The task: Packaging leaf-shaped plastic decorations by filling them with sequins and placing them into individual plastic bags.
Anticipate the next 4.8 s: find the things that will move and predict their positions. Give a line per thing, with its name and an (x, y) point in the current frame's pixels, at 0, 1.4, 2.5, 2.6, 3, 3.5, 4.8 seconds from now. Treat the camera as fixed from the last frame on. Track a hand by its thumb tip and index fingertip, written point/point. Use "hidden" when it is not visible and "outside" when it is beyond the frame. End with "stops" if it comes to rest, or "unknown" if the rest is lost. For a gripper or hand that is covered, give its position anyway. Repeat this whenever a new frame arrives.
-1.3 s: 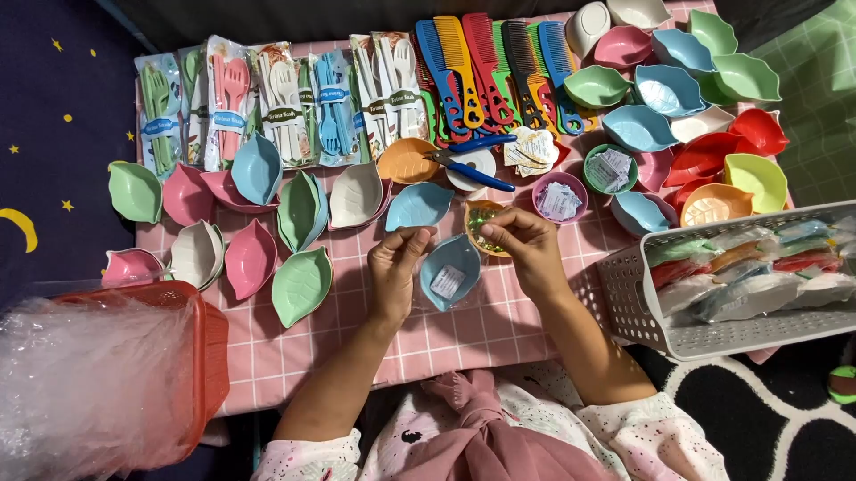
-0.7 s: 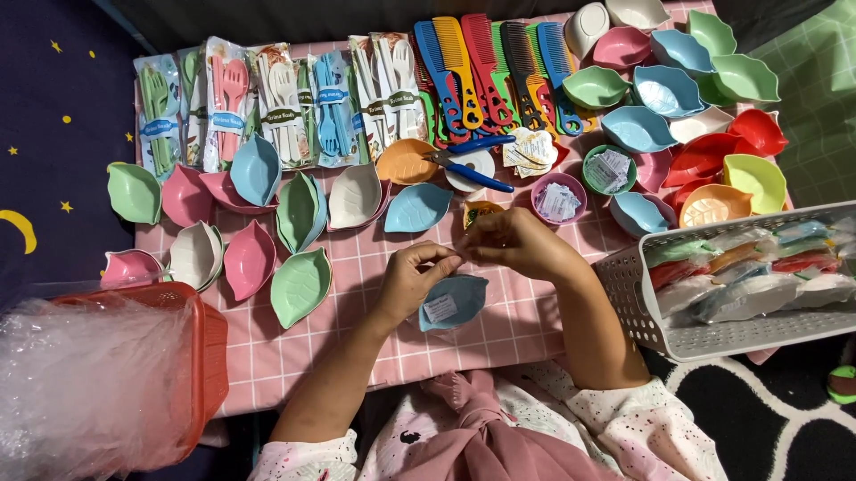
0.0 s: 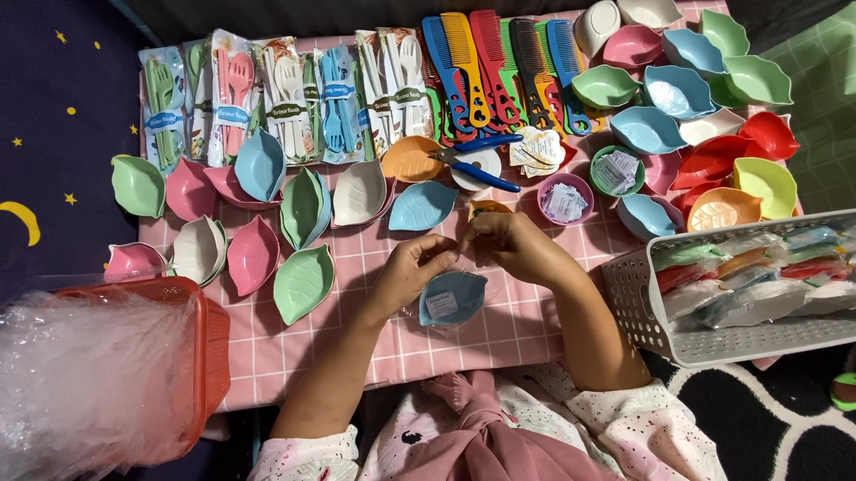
blue leaf-shaped dish in a clear plastic bag: (451, 298) (462, 294) (473, 289) (473, 291) (472, 282) (458, 264) (463, 265)
left hand: (457, 254)/(464, 249) (458, 257)/(460, 252) (464, 251)/(457, 248) (466, 248)/(460, 246) (461, 240)/(459, 236) (457, 224)/(455, 222) (460, 226)/(460, 226)
right hand: (472, 248)/(463, 250) (466, 250)/(463, 245) (470, 243)/(459, 236) (467, 243)/(459, 236) (468, 239)/(460, 229) (464, 242)/(459, 232) (464, 245)/(462, 235)

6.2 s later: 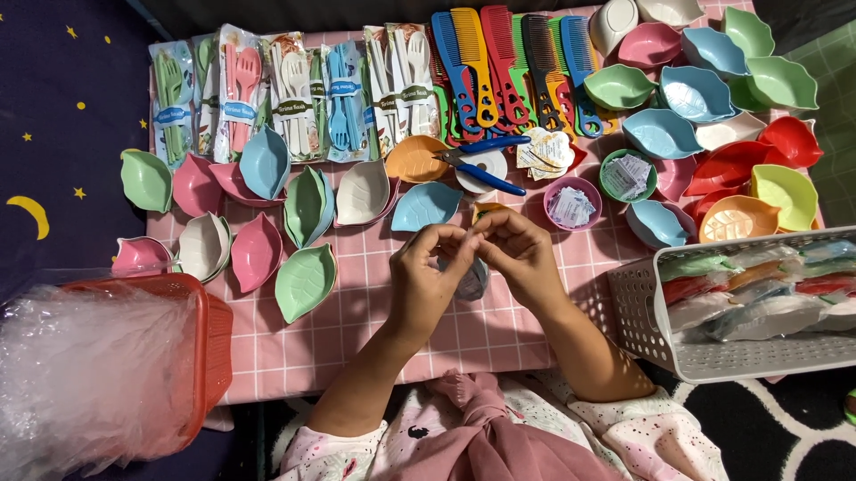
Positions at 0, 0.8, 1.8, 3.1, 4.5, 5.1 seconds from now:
blue leaf-shaped dish in a clear plastic bag: (471, 278) (458, 302) (451, 305) (438, 279) stops
left hand: (477, 241)/(468, 242) (466, 262)/(479, 258) (475, 256)/(487, 258) (449, 235)/(456, 248) (449, 239)/(456, 250) (444, 230)/(451, 237)
right hand: (467, 242)/(470, 226) (468, 260)/(465, 258) (479, 254)/(466, 249) (484, 238)/(482, 223) (501, 230)/(498, 222) (468, 234)/(468, 234)

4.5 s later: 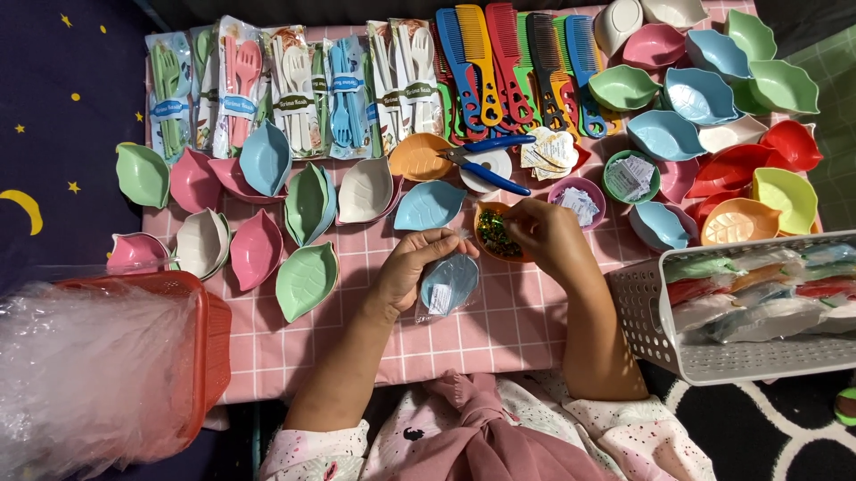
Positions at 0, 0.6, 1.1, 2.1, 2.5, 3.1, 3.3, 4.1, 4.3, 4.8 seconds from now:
blue leaf-shaped dish in a clear plastic bag: (448, 282) (448, 280) (443, 275) (462, 284) (465, 288) (467, 293) (464, 288) (461, 250) (460, 247) (461, 239)
small metallic green twist tie: hidden (475, 228) (473, 233) (463, 240) (465, 243) (462, 245) (461, 242) (464, 253) (467, 260) (472, 265)
left hand: (456, 238)/(462, 250) (450, 229)/(456, 236) (458, 235)/(467, 243) (455, 238)/(462, 238) (461, 244)/(463, 235) (460, 253)/(458, 233) (458, 251)/(454, 236) (456, 253)/(455, 248) (457, 261)/(459, 250) (460, 270)/(465, 254)
right hand: (507, 230)/(503, 222) (475, 234)/(476, 233) (484, 229)/(479, 224) (458, 253)/(465, 254) (467, 245)/(466, 243) (467, 244)/(467, 240) (466, 245)/(460, 241) (469, 258)/(470, 256) (468, 266)/(469, 265) (474, 264)/(473, 268)

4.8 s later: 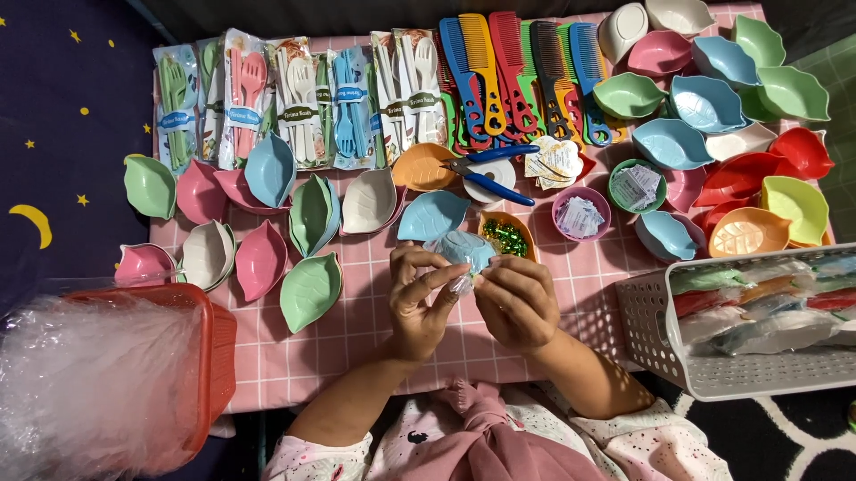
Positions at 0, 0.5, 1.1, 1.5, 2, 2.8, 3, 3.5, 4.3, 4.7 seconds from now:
blue leaf-shaped dish in a clear plastic bag: (463, 253) (449, 271) (462, 290) (457, 277) stops
left hand: (462, 283)/(466, 268) (476, 274)/(469, 257) (480, 279)/(475, 267) (472, 267)/(469, 265) (479, 273)/(476, 269) (443, 237)/(450, 237) (444, 242)/(454, 242) (443, 245)/(450, 249) stops
right hand: (475, 278)/(474, 282) (475, 264)/(476, 260) (472, 270)/(473, 266) (492, 253)/(493, 249) (473, 261)/(475, 261) (455, 263)/(461, 240) (435, 265)/(444, 261) (437, 263)/(454, 275) stops

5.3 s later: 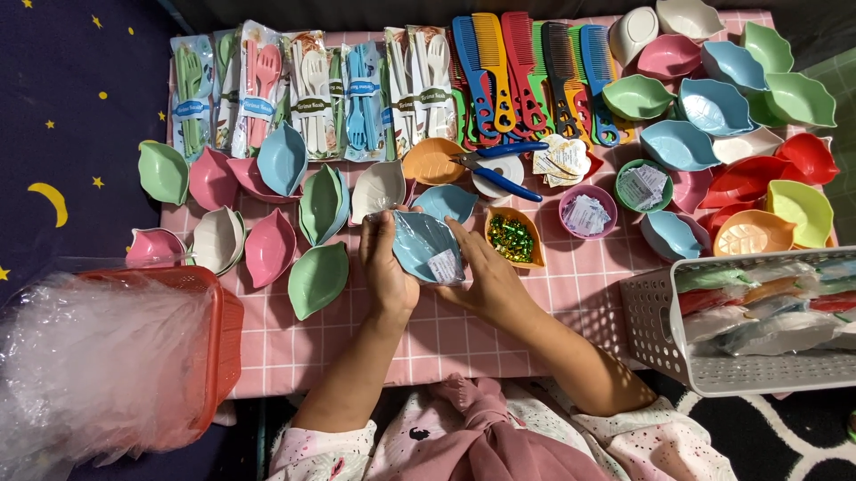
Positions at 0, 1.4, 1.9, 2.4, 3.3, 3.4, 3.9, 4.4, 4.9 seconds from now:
blue leaf-shaped dish in a clear plastic bag: (427, 247) (418, 254) (449, 222) (441, 222) (797, 373) (767, 366) (730, 347) (722, 346) (722, 346)
left hand: (385, 213)/(393, 216) (376, 218)/(387, 222) (468, 246)/(458, 223) (439, 237)/(430, 220) (430, 313)/(439, 231) (429, 306)/(431, 229) (412, 295)/(413, 225) (404, 283)/(402, 218) (415, 279)/(412, 223)
right hand: (436, 288)/(446, 212) (435, 284)/(424, 242) (458, 255)/(468, 216) (456, 269)/(455, 221) (843, 369)/(853, 354) (794, 368)/(811, 348) (726, 339)/(776, 350) (723, 290)/(778, 276) (761, 287)/(795, 270)

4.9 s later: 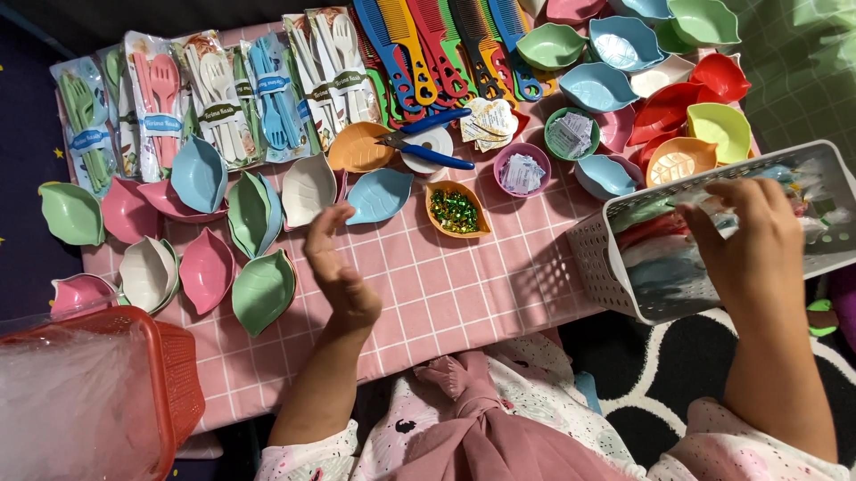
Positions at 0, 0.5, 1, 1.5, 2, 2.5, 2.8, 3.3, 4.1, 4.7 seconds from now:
blue leaf-shaped dish in a clear plastic bag: (663, 275) (692, 275) (720, 274) (677, 277) stops
left hand: (343, 273)/(335, 216) (597, 300)/(647, 265) (615, 295)/(630, 249) (633, 305)/(634, 251) (635, 304)/(634, 251) (636, 302)/(634, 251) (635, 300)/(635, 251) (554, 339)/(555, 291) (121, 444)/(79, 464) (88, 418)/(101, 436)
right hand: (685, 212)/(711, 190) (611, 263)/(615, 264) (626, 260)/(618, 261) (747, 224)/(787, 211) (764, 241)/(766, 235) (707, 276)/(713, 273) (701, 265)/(711, 268) (694, 247)/(729, 220) (517, 258)/(521, 256) (511, 260)/(514, 256)

